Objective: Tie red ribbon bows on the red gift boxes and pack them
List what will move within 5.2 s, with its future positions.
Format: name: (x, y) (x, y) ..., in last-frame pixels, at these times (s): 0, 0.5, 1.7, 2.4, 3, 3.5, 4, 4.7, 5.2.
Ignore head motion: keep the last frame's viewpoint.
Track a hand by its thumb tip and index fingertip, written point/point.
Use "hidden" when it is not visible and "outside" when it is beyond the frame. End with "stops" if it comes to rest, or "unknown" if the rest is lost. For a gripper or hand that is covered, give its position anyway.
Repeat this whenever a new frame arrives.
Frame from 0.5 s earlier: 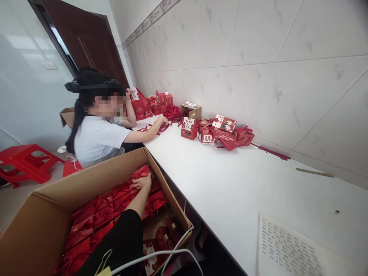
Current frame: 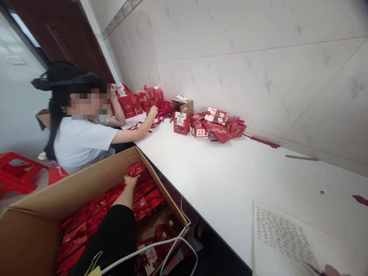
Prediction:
pen with black cap: hidden outside outside outside hidden hidden outside (282, 234) (273, 227)
red patterned gift box with strap handle: (219, 131) (219, 131) (219, 131) (219, 131) (219, 131) (217, 128) (234, 170) (246, 217) (245, 226)

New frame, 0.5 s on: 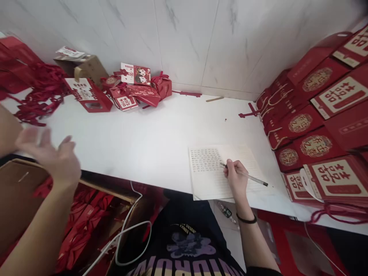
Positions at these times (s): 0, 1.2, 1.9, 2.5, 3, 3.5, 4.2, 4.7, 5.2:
pen with black cap: (244, 174) (244, 171) (245, 171) hidden hidden (238, 170) (198, 168) (191, 167) (188, 170)
red patterned gift box with strap handle: (144, 94) (144, 94) (144, 94) (144, 94) (141, 94) (165, 134) (174, 171) (174, 179) (174, 178)
right hand: (227, 159)/(229, 171) (227, 163)/(233, 173) (229, 164)/(236, 173) unknown

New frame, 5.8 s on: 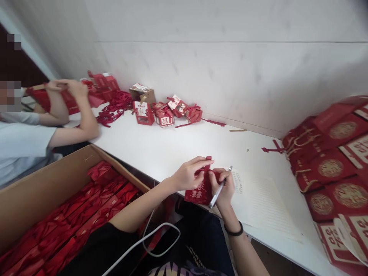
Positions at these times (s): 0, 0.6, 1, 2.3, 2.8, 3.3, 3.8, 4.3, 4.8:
pen with black cap: (220, 188) (167, 179) (137, 205) (230, 205) (235, 214) (236, 217) (235, 217) (302, 244) (274, 207)
red patterned gift box with strap handle: (199, 187) (149, 184) (115, 226) (102, 224) (131, 235) (139, 226) (146, 218) (140, 207) (140, 207)
left hand: (202, 171)/(215, 163) (145, 167)/(147, 160) (113, 189)/(119, 186) (94, 215)/(104, 205) (136, 210)/(135, 214) unknown
right hand: (211, 171)/(220, 181) (152, 162)/(167, 174) (122, 185)/(137, 193) (213, 187)/(219, 192) (220, 198)/(227, 201) (221, 199)/(227, 202) (221, 199)/(227, 203) (291, 216)/(287, 217) (250, 185)/(255, 192)

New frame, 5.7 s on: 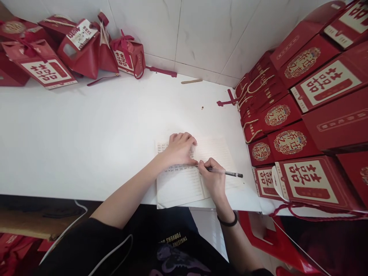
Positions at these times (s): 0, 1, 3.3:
red gift box with cream double-happiness label: (43, 67) (43, 67) (36, 82)
left hand: (197, 163)/(195, 147) (197, 164)/(196, 147) (32, 82)/outside

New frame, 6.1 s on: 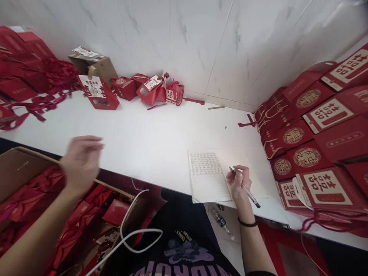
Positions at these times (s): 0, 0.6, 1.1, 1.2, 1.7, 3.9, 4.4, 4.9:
pen with black cap: (245, 189) (230, 185) (221, 171) (220, 171) (219, 170) hidden hidden (228, 168)
small red gift box with bow and cord handle: (175, 93) (175, 93) (175, 93) (175, 93) (175, 93) (173, 90) (175, 97) (178, 105)
open lined notebook: (221, 176) (224, 170) (227, 172) stops
left hand: (115, 147)/(121, 147) (216, 155)/(214, 147) (216, 152)/(214, 146) (217, 152)/(214, 146) (216, 152)/(214, 146) (173, 104)/(173, 95) unknown
right hand: (238, 171)/(233, 169) (211, 163)/(217, 171) (205, 162)/(209, 172) stops

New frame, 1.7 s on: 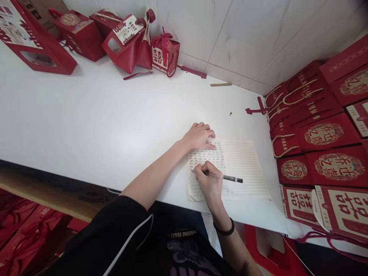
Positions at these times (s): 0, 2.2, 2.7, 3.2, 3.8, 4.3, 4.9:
pen with black cap: (220, 176) hidden hidden (227, 168) (217, 185) (187, 186) (195, 189)
small red gift box with bow and cord handle: (166, 54) (161, 47) (164, 61) (167, 75) (147, 207) (145, 220) (151, 213)
left hand: (216, 148)/(213, 139) (160, 74)/(161, 58) unknown

